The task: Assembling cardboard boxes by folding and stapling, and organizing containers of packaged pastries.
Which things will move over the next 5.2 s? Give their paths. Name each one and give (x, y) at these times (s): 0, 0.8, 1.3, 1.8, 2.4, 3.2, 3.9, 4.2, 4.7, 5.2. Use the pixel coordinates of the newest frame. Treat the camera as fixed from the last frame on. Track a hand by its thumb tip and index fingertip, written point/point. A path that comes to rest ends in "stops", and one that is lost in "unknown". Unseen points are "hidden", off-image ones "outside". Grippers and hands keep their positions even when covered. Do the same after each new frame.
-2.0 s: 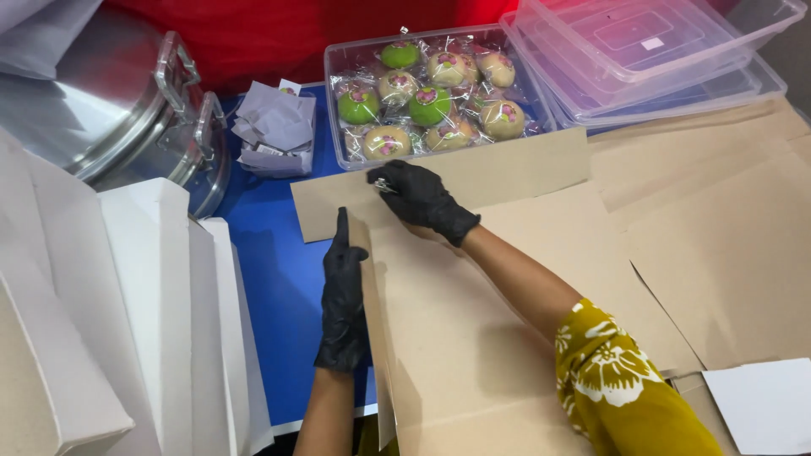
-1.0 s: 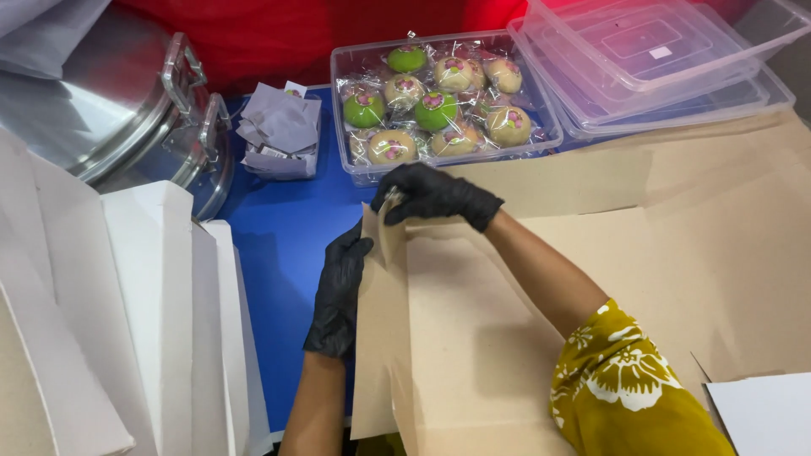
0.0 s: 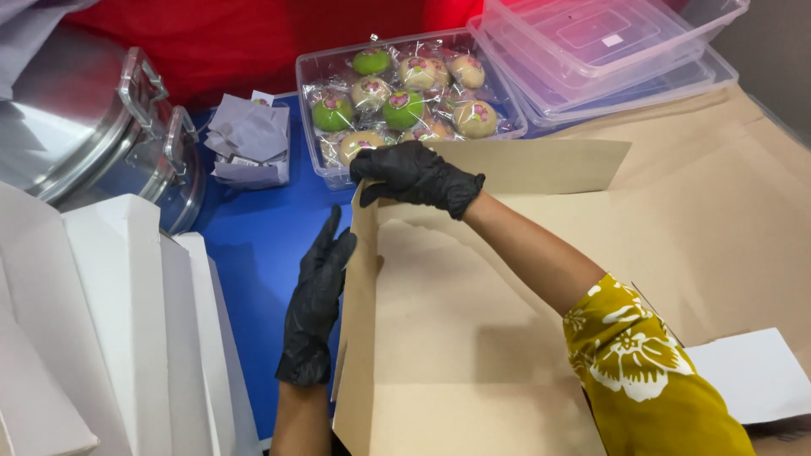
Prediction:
brown cardboard box blank: (488, 304) (463, 233) (431, 300) (443, 310) (441, 307) (445, 290) stops
small red and silver stapler: hidden hidden hidden hidden hidden (403, 299) (409, 253) (409, 251) (407, 194) (404, 203)
left hand: (358, 237)/(344, 208) (318, 176)/(338, 162) (328, 165)/(324, 168) (323, 181)/(325, 184) (328, 193)/(328, 178) (324, 180)/(325, 177) (343, 182)/(337, 178) (369, 176)/(361, 164) (363, 184)/(371, 171) (367, 177)/(367, 169)
right hand: (364, 206)/(349, 177) (443, 72)/(454, 52) (478, 171)/(474, 146) (428, 181)/(422, 155) (374, 187)/(374, 176) (350, 294)/(344, 270) (364, 234)/(358, 198) (364, 231)/(360, 199) (385, 191)/(392, 175) (385, 214)/(397, 214)

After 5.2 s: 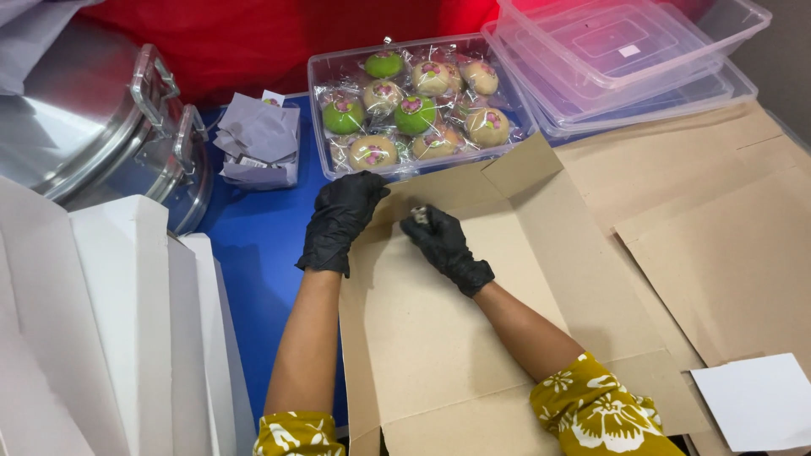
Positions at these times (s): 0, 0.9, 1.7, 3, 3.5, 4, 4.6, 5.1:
small red and silver stapler: (421, 217) (447, 215) (413, 156) (397, 162) (397, 166) (399, 169) (397, 166) (477, 119)
left hand: (385, 190)/(385, 182) (383, 192)/(383, 185) (387, 194)/(387, 187) (381, 203)/(381, 189) (404, 210)/(392, 186) (404, 207)/(387, 185) (399, 201)/(382, 183) (386, 205)/(396, 171)
right hand: (401, 228)/(413, 228) (456, 186)/(434, 207) (381, 162)/(398, 168) (371, 169)/(395, 182) (374, 171)/(395, 181) (374, 170)/(398, 186) (376, 167)/(397, 182) (472, 92)/(454, 122)

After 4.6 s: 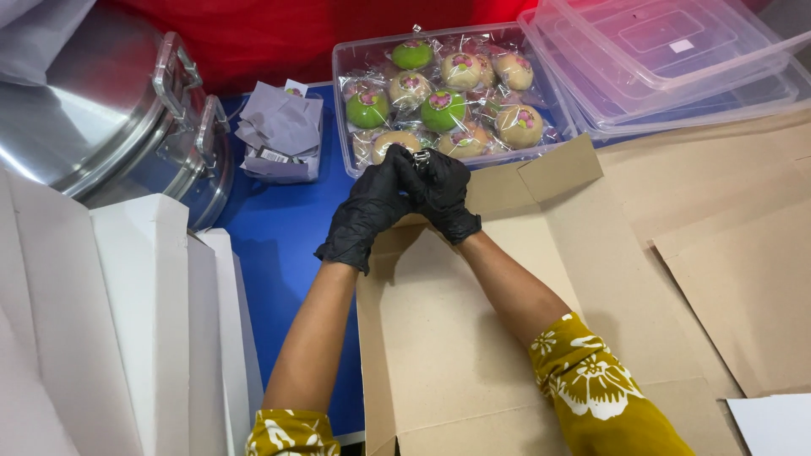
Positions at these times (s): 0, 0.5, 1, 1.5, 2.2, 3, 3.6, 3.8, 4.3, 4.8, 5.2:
brown cardboard box blank: (482, 317) (490, 314) (506, 317) (486, 323) (458, 337) (463, 345) (452, 330) (459, 327) (458, 327) (461, 325) (464, 328)
small red and silver stapler: (421, 160) (511, 114) (632, 125) (590, 160) (490, 175) (498, 176) (503, 169) (511, 159) (516, 164) (580, 138) (500, 164)
left hand: (421, 196)/(404, 176) (407, 200)/(419, 164) (408, 189)/(415, 168) (425, 203)/(437, 178) (442, 190)/(444, 186) (460, 183)/(454, 189) (441, 182)/(443, 174) (442, 185)/(446, 174) (480, 184)/(482, 170) (473, 179)/(476, 169) (475, 178)/(477, 170)
right hand: (399, 160)/(420, 177) (509, 85)/(486, 116) (601, 122)/(609, 137) (570, 182)/(578, 164) (495, 188)/(484, 159) (494, 185)/(490, 157) (501, 175)/(503, 164) (500, 174)/(509, 165) (506, 175)/(516, 168) (593, 92)/(572, 111) (494, 178)/(499, 156)

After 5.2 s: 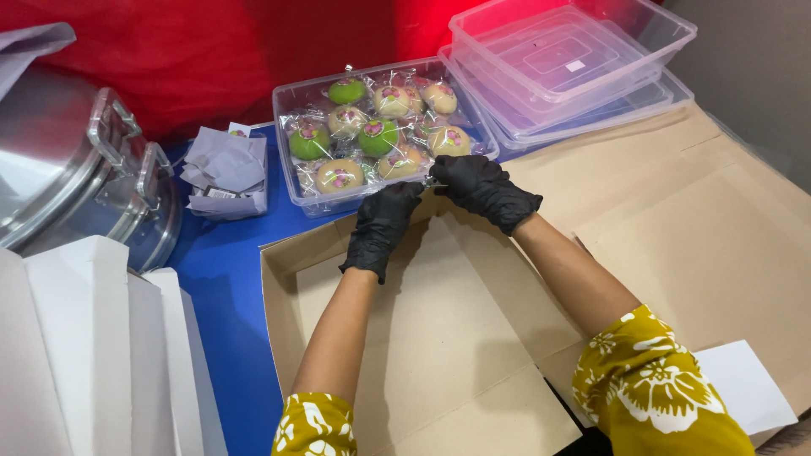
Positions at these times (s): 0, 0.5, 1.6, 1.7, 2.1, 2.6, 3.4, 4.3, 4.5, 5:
small red and silver stapler: (436, 182) (441, 181) (454, 140) (486, 129) (466, 147) (448, 133) (440, 167) (452, 161) stops
left hand: (418, 198)/(419, 190) (385, 211)/(389, 194) (389, 206)/(393, 195) (387, 205)/(393, 196) (390, 205)/(394, 196) (387, 205)/(391, 196) (390, 205)/(393, 200) (443, 201)/(435, 167) (445, 195)/(438, 168) (437, 207)/(432, 168)
right hand: (432, 195)/(434, 175) (441, 192)/(443, 178) (418, 172)/(424, 161) (451, 111)/(453, 111) (482, 100)/(460, 139) (439, 137)/(437, 127) (424, 189)/(426, 170) (430, 184)/(435, 173) stops

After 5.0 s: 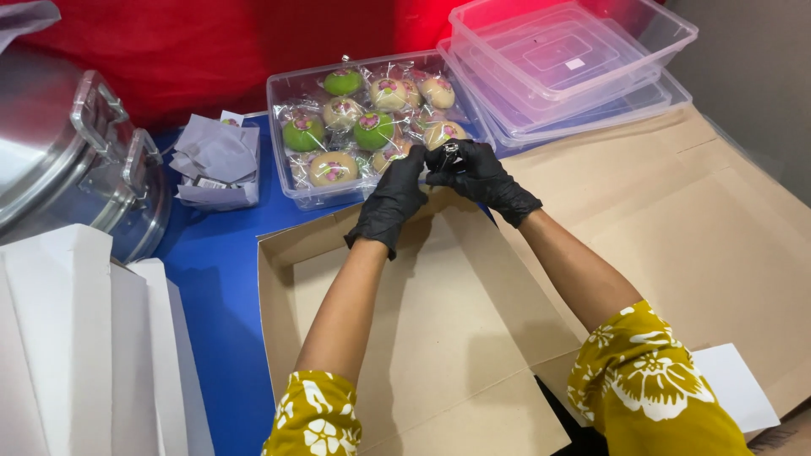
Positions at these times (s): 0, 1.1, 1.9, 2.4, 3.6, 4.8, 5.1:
brown cardboard box blank: (416, 336) (419, 331) (415, 323) (407, 322) (422, 295) (382, 321) (374, 326)
small red and silver stapler: (450, 156) (449, 149) (525, 162) (522, 212) (509, 165) (503, 202) (480, 212)
left hand: (431, 202)/(426, 161) (427, 187)/(429, 170) (399, 175)/(416, 137) (372, 159)/(402, 125) (373, 197)/(370, 165) (424, 191)/(420, 170) (421, 202)/(415, 180)
right hand: (423, 178)/(431, 167) (428, 174)/(436, 146) (528, 148)/(518, 151) (529, 235)/(514, 220) (491, 177)/(494, 167) (491, 216)/(496, 216) (463, 238)/(472, 229)

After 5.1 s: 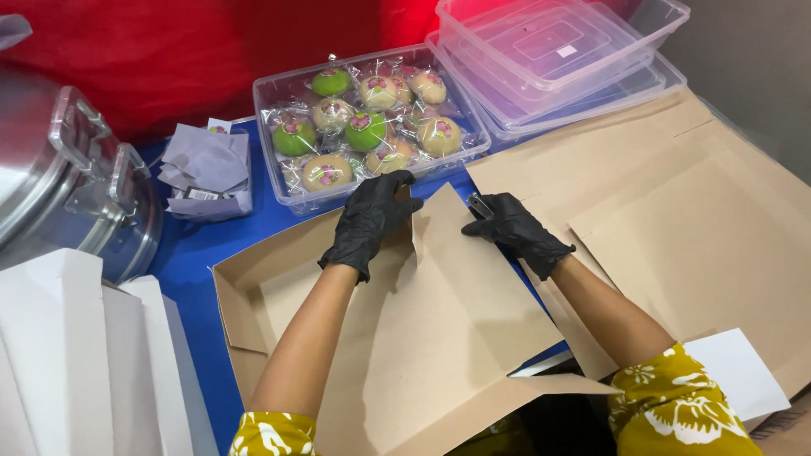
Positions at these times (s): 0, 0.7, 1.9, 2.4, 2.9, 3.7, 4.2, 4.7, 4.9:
brown cardboard box blank: (380, 329) (362, 352) (438, 316) (440, 314) (443, 313) (446, 313) (453, 309) stops
small red and silver stapler: (480, 208) (420, 217) (362, 218) (377, 262) (357, 212) (380, 195) (367, 187) (342, 201) (342, 194)
left hand: (421, 201)/(414, 179) (403, 198)/(406, 197) (344, 215)/(335, 208) (341, 209)/(340, 208) (338, 211)/(331, 209) (327, 211)/(324, 223) (331, 210)/(327, 220) (333, 215)/(329, 222) (330, 219)/(329, 219)
right hand: (465, 235)/(473, 225) (417, 237)/(431, 228) (373, 233)/(344, 197) (388, 270)/(370, 254) (359, 213)/(364, 198) (371, 146)/(369, 168) (354, 211)/(346, 181) (328, 224)/(322, 198) (325, 219)/(332, 209)

